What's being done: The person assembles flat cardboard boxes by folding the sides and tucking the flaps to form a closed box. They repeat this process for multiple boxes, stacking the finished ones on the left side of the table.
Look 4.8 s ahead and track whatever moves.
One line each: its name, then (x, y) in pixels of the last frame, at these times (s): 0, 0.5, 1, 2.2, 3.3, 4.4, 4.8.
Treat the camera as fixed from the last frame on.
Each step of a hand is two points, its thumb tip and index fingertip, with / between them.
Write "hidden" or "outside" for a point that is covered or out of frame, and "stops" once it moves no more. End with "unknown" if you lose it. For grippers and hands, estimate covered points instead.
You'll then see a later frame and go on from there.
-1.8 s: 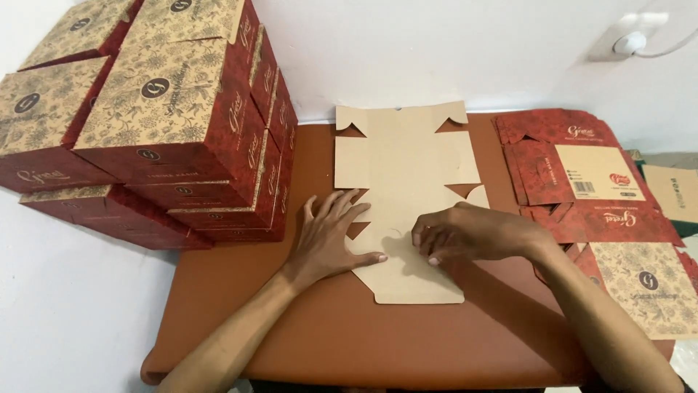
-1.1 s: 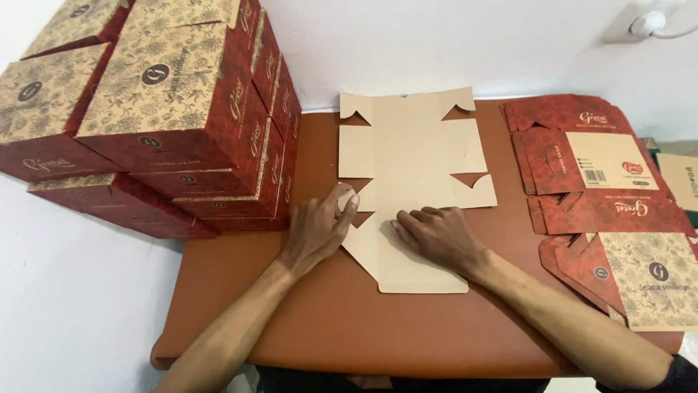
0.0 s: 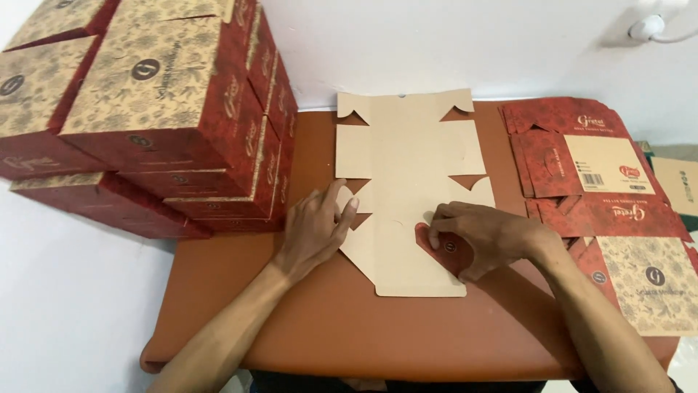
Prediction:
red and tan cardboard box blank: (412, 188) (412, 188) (413, 187) (413, 189) (405, 192) (403, 191) (398, 192)
left hand: (356, 205)/(346, 182) (370, 247)/(385, 222) (369, 233)/(374, 219) (375, 273)/(381, 245) (380, 309)/(372, 266) (379, 286)/(368, 271) (385, 294)/(396, 230)
right hand: (466, 282)/(441, 251) (412, 230)/(419, 218) (399, 244)/(405, 227) (399, 244)/(404, 227) (413, 301)/(448, 266) (437, 297)/(435, 269) (441, 197)/(446, 189)

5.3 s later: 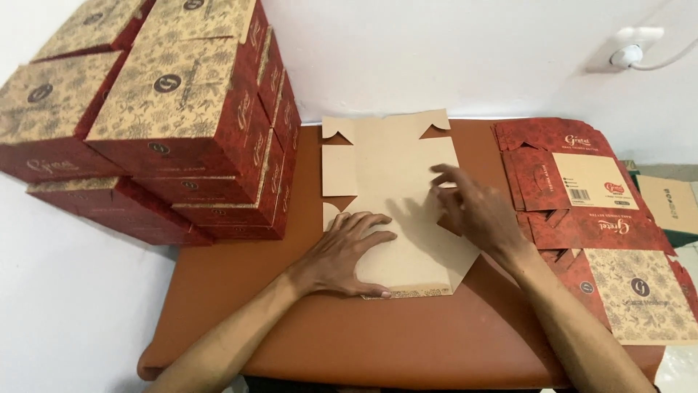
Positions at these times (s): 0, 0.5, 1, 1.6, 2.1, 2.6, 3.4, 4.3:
left hand: (388, 300)/(395, 239) (392, 300)/(399, 235) (391, 294)/(398, 238) (339, 217)/(340, 185) (354, 216)/(360, 212) (352, 225)/(349, 227) (368, 227)/(376, 193) (349, 230)/(343, 191)
right hand: (434, 200)/(432, 170) (421, 204)/(414, 207) (429, 198)/(420, 203) (406, 211)/(386, 200) (406, 215)/(383, 219) (408, 218)/(385, 219) (429, 191)/(432, 170) (430, 219)/(451, 221)

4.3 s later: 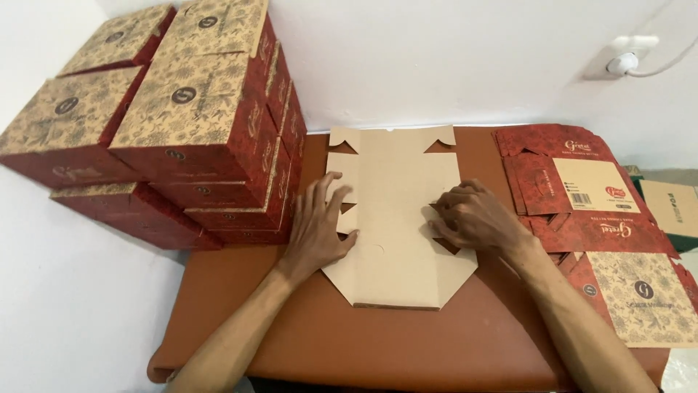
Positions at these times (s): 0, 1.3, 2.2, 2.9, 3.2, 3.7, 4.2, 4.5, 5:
red and tan cardboard box blank: (394, 212) (403, 195) (396, 200) (397, 201) (396, 199) (404, 219) (406, 224) stops
left hand: (353, 235)/(348, 197) (357, 214)/(328, 172) (371, 241)/(373, 216) (387, 268)/(392, 231) (390, 267)/(395, 234) (362, 231)/(354, 194) (368, 236)/(353, 186) (368, 237)/(359, 184) (361, 225)/(360, 196)
right hand: (433, 225)/(453, 227) (453, 180)/(466, 159) (412, 225)/(410, 196) (400, 237)/(410, 193) (401, 238)/(409, 192) (419, 218)/(426, 194) (421, 230)/(422, 179) (425, 232)/(429, 168) (425, 230)/(435, 164)

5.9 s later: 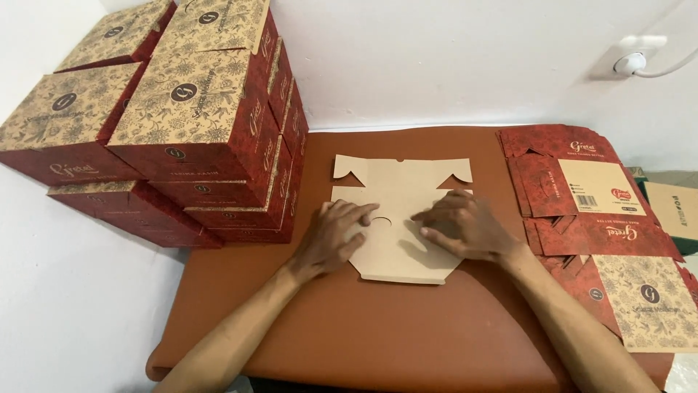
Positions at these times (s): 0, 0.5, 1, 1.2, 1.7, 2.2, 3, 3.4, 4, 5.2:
red and tan cardboard box blank: (402, 221) (403, 221) (414, 240) (412, 249) (401, 242) (405, 226) (401, 198) stops
left hand: (362, 238)/(376, 216) (391, 256)/(394, 220) (388, 270)/(397, 241) (387, 273)/(390, 246) (381, 252)/(396, 228) (379, 245)/(390, 233) (385, 280)/(394, 235) (385, 275)/(393, 231) (383, 274)/(400, 247) (365, 233)/(372, 222)
right hand: (421, 231)/(416, 223) (413, 228)/(407, 218) (413, 219)/(410, 199) (416, 218)/(414, 208) (411, 242)/(425, 227) (425, 201)/(419, 195) (451, 191)/(455, 190) (445, 195)/(434, 189) (432, 238)/(429, 232) (412, 253)/(398, 254)

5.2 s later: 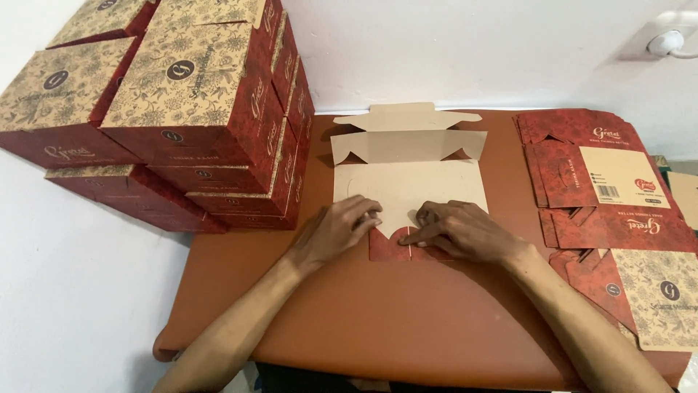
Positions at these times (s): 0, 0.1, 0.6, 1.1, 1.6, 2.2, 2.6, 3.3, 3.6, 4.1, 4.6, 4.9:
red and tan cardboard box blank: (409, 182) (410, 182) (408, 182) (408, 181) (408, 178) (408, 169) (408, 168) (411, 174) (412, 185) stops
left hand: (373, 222)/(381, 211) (370, 226)/(374, 218) (366, 260)/(366, 254) (382, 268)/(399, 227) (365, 238)/(359, 234) (384, 226)/(397, 192) (401, 255)/(411, 215) (393, 230)/(400, 205) (383, 275)/(381, 260) (385, 263)/(397, 241) (391, 260)/(408, 217) (396, 265)/(412, 230)
right hand: (422, 244)/(407, 244) (422, 245)/(407, 245) (422, 244)/(407, 245) (437, 233)/(451, 232) (438, 254)/(445, 215) (419, 205)/(408, 182) (410, 220)/(408, 183) (474, 162)/(475, 178) (500, 158)/(462, 173) (467, 171)/(465, 171) (439, 197)/(430, 193) (439, 191)/(435, 188)

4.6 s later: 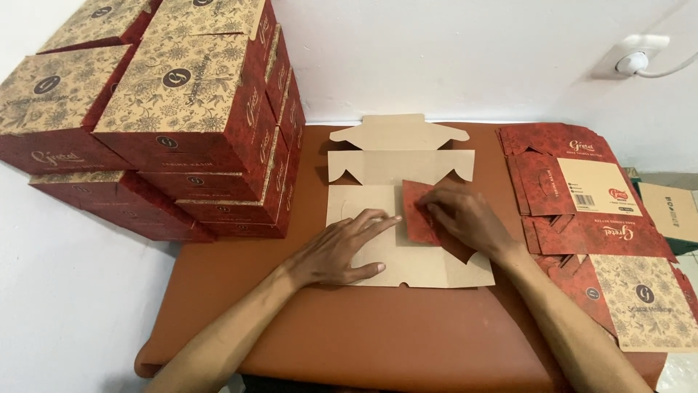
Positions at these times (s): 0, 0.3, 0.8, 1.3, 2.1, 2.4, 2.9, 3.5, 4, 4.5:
red and tan cardboard box blank: (401, 198) (400, 197) (401, 198) (401, 199) (403, 197) (402, 198) (400, 198) (398, 212) (445, 198) (436, 182)
left hand: (382, 266)/(399, 224) (387, 271)/(403, 237) (383, 257)/(398, 230) (352, 199)/(347, 178) (369, 225)/(389, 215) (370, 225)/(374, 198) (374, 253)/(374, 200) (341, 243)/(363, 196) (365, 225)/(377, 199) (372, 259)/(385, 243)
right hand: (428, 204)/(419, 201) (428, 199)/(424, 196) (435, 239)/(423, 209) (413, 232)/(416, 209) (415, 229)/(405, 212) (417, 231)/(401, 213) (422, 209)/(417, 177) (470, 169)/(470, 155) (501, 167)/(507, 154) (432, 211)/(426, 203)

